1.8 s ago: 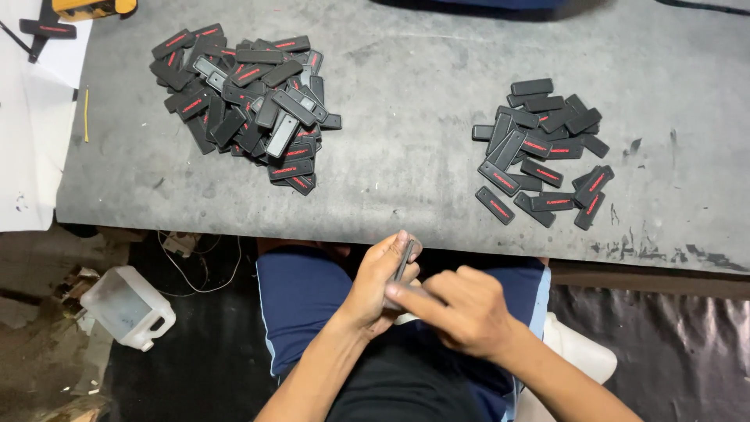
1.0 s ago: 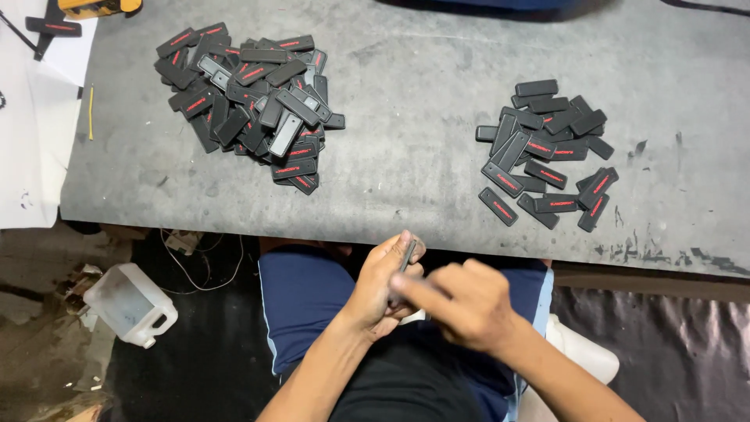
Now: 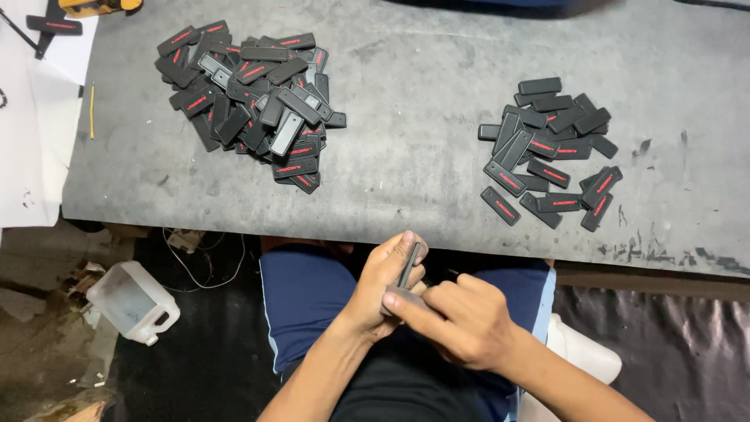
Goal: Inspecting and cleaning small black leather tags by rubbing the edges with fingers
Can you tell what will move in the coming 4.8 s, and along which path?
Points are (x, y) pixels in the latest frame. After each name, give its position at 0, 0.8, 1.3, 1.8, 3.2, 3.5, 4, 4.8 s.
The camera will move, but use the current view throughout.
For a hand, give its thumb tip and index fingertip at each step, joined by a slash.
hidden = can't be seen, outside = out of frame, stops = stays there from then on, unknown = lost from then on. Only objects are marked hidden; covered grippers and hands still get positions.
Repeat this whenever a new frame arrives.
black leather tag: (407, 272) (406, 270) (408, 273) (403, 292) (408, 277) (412, 279) (407, 299) (406, 271)
small sandpaper strip: (408, 298) (407, 299) (410, 302) (424, 269) (412, 308) (417, 307) (436, 273) (422, 286)
left hand: (409, 230)/(416, 262) (411, 229)/(417, 257) (411, 233)/(417, 265) (410, 238)/(420, 266) (411, 238)/(415, 270) (413, 240)/(418, 273) (417, 245)/(424, 275) (407, 232)/(418, 262)
right hand: (423, 325)/(392, 298) (420, 323)/(392, 303) (424, 323)/(393, 300) (441, 291)/(410, 268) (422, 326)/(397, 307) (436, 314)/(406, 293) (444, 291)/(422, 268) (431, 304)/(408, 285)

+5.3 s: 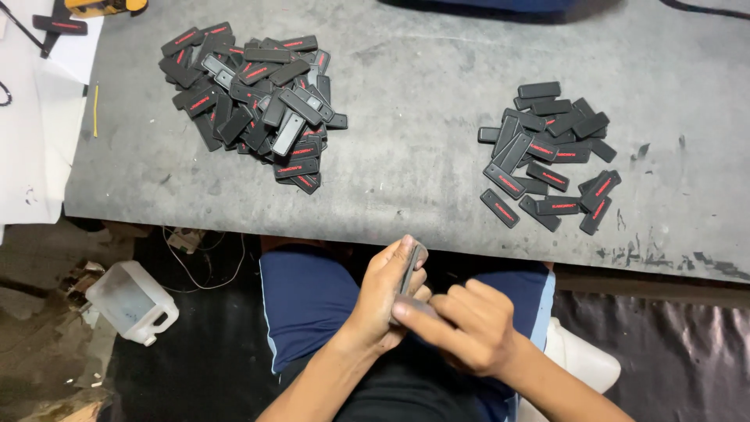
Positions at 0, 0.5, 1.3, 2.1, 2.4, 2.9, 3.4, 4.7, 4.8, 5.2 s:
black leather tag: (408, 274) (407, 298) (406, 292) (398, 269) (400, 269) (403, 286) (400, 277) (404, 266) (406, 249) (404, 265)
small sandpaper strip: (416, 306) (428, 277) (432, 255) (409, 298) (411, 296) (428, 230) (472, 231) (426, 254) stops
left hand: (409, 234)/(414, 267) (410, 240)/(424, 267) (407, 240)/(414, 267) (398, 228)/(405, 261) (400, 230)/(407, 264) (405, 236)/(414, 270) (395, 248)/(400, 250) (423, 263)/(426, 265) (409, 247)/(411, 255) (423, 263)/(428, 262)
right hand: (429, 321)/(401, 307) (448, 302)/(415, 274) (451, 277)/(419, 252) (428, 327)/(393, 300) (431, 329)/(394, 298) (450, 243)/(429, 219) (482, 248)/(473, 220) (440, 276)/(427, 243) stops

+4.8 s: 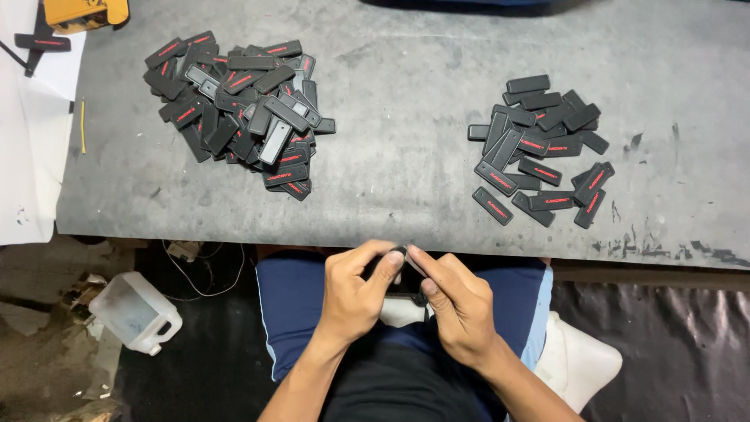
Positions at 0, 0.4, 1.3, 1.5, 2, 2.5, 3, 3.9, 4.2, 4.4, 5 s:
black leather tag: (396, 257) (396, 272) (391, 255) (388, 267) (382, 257) (400, 284) (400, 291) (374, 266) (385, 289) (388, 270) (392, 275)
small sandpaper strip: (415, 264) (416, 260) (408, 264) (411, 258) (416, 275) (410, 249) (420, 255) (392, 294) (405, 265) (398, 297) (403, 296)
left hand: (399, 254)/(402, 262) (414, 270)/(419, 268) (393, 254)/(398, 262) (406, 263)/(413, 266) (375, 251)/(384, 267) (393, 279)/(401, 293) (393, 286)/(393, 303) (364, 229)/(364, 260) (385, 247)/(401, 267) (388, 241)/(390, 270) (392, 245)/(398, 271)
right hand: (428, 283)/(417, 249) (432, 282)/(417, 250) (422, 286)/(410, 251) (426, 281)/(413, 246) (429, 300)/(421, 266) (425, 267)/(412, 242) (436, 274)/(422, 246) (401, 320)/(397, 283) (417, 282)/(397, 253) (413, 313)/(381, 297) (415, 310)/(383, 286)

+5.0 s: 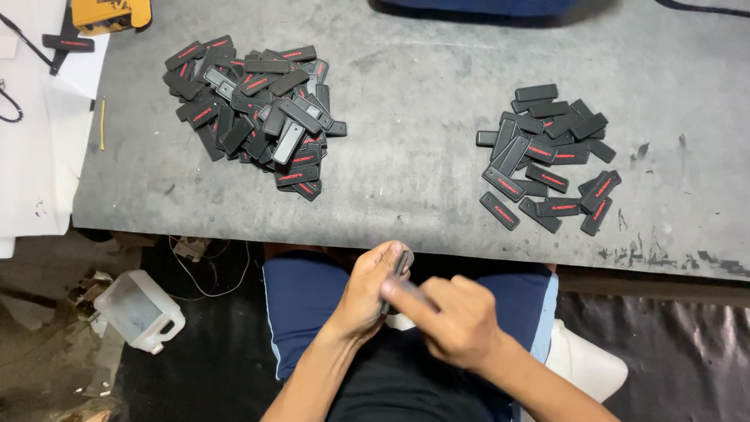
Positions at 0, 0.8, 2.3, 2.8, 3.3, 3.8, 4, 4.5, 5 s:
black leather tag: (397, 273) (392, 293) (388, 289) (387, 269) (388, 291) (390, 295) (391, 279) (387, 291) (390, 278)
small sandpaper strip: (409, 292) (423, 265) (420, 263) (397, 298) (420, 262) (422, 263) (397, 314) (413, 281) (435, 232)
left hand: (398, 243)/(403, 269) (400, 245)/(405, 274) (393, 240)/(400, 267) (387, 236)/(392, 264) (392, 243)/(396, 268) (395, 246)/(402, 273) (393, 240)/(400, 270) (397, 243)/(402, 270) (384, 237)/(392, 266)
right hand: (421, 307)/(390, 283) (434, 283)/(404, 260) (426, 278)/(401, 257) (410, 315)/(378, 299) (433, 283)/(402, 256) (434, 285)/(403, 258) (401, 322)/(377, 318) (424, 306)/(394, 278) (413, 289)/(433, 210)

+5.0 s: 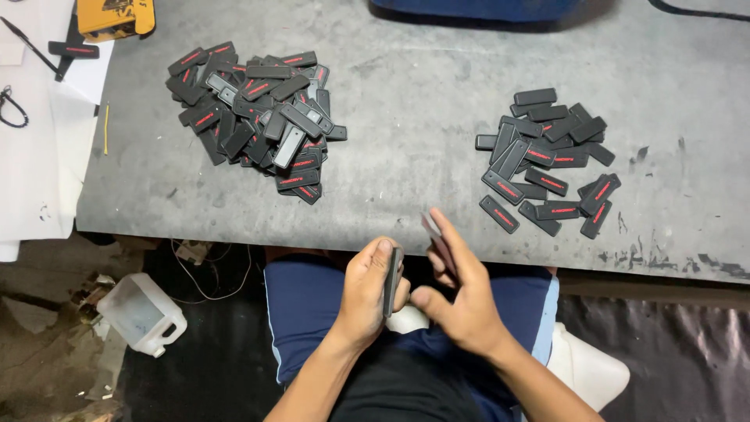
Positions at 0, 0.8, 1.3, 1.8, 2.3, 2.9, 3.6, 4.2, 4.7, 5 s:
black leather tag: (391, 281) (404, 257) (400, 274) (406, 282) (403, 282) (400, 281) (397, 277) (401, 282) (403, 269) (390, 261)
small sandpaper strip: (436, 236) (449, 254) (419, 264) (422, 265) (419, 268) (417, 269) (420, 271) (422, 272) (422, 276) (415, 289)
left hand: (386, 241)/(394, 269) (409, 261)/(406, 256) (419, 273)/(425, 272) (431, 278)/(430, 292) (426, 279)/(427, 291) (424, 277)/(428, 285) (416, 273)/(424, 273) (425, 277)/(430, 282) (411, 272)/(416, 273) (390, 260)/(397, 273)
right hand: (414, 293)/(435, 214) (455, 273)/(447, 241) (434, 283)/(423, 255) (440, 286)/(426, 257) (435, 288)/(422, 258) (436, 289)/(422, 260) (437, 294)/(424, 260) (436, 294)/(425, 261) (437, 299)/(424, 267) (431, 309)/(418, 280)

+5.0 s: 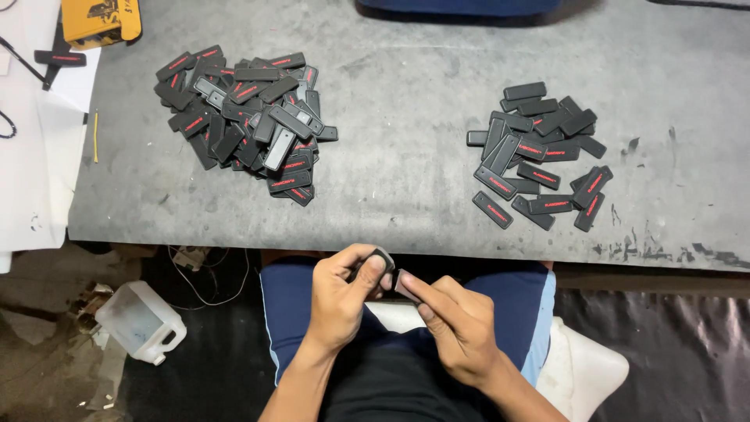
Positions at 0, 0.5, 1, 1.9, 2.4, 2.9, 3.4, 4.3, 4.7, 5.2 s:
black leather tag: (381, 260) (402, 285) (397, 266) (379, 268) (376, 266) (369, 260) (361, 254) (288, 199) (243, 89) (243, 89)
small sandpaper strip: (407, 287) (417, 246) (453, 264) (389, 299) (399, 233) (401, 269) (418, 257) (373, 212) (343, 143) (474, 193)
left hand: (381, 259)/(389, 272) (394, 281)/(401, 296) (405, 277)/(389, 273) (379, 240)/(388, 267) (374, 237)/(382, 267) (373, 238)/(373, 264) (355, 236)/(369, 259) (302, 204)/(317, 196) (294, 204)/(310, 204) (347, 208)/(356, 220)
right hand: (423, 306)/(410, 278) (431, 267)/(416, 236) (427, 279)/(445, 232) (394, 319)/(371, 293) (410, 246)/(401, 223) (405, 282)/(386, 264) (401, 268)/(410, 226) (353, 226)/(364, 190) (322, 148)/(334, 119) (465, 207)/(486, 171)

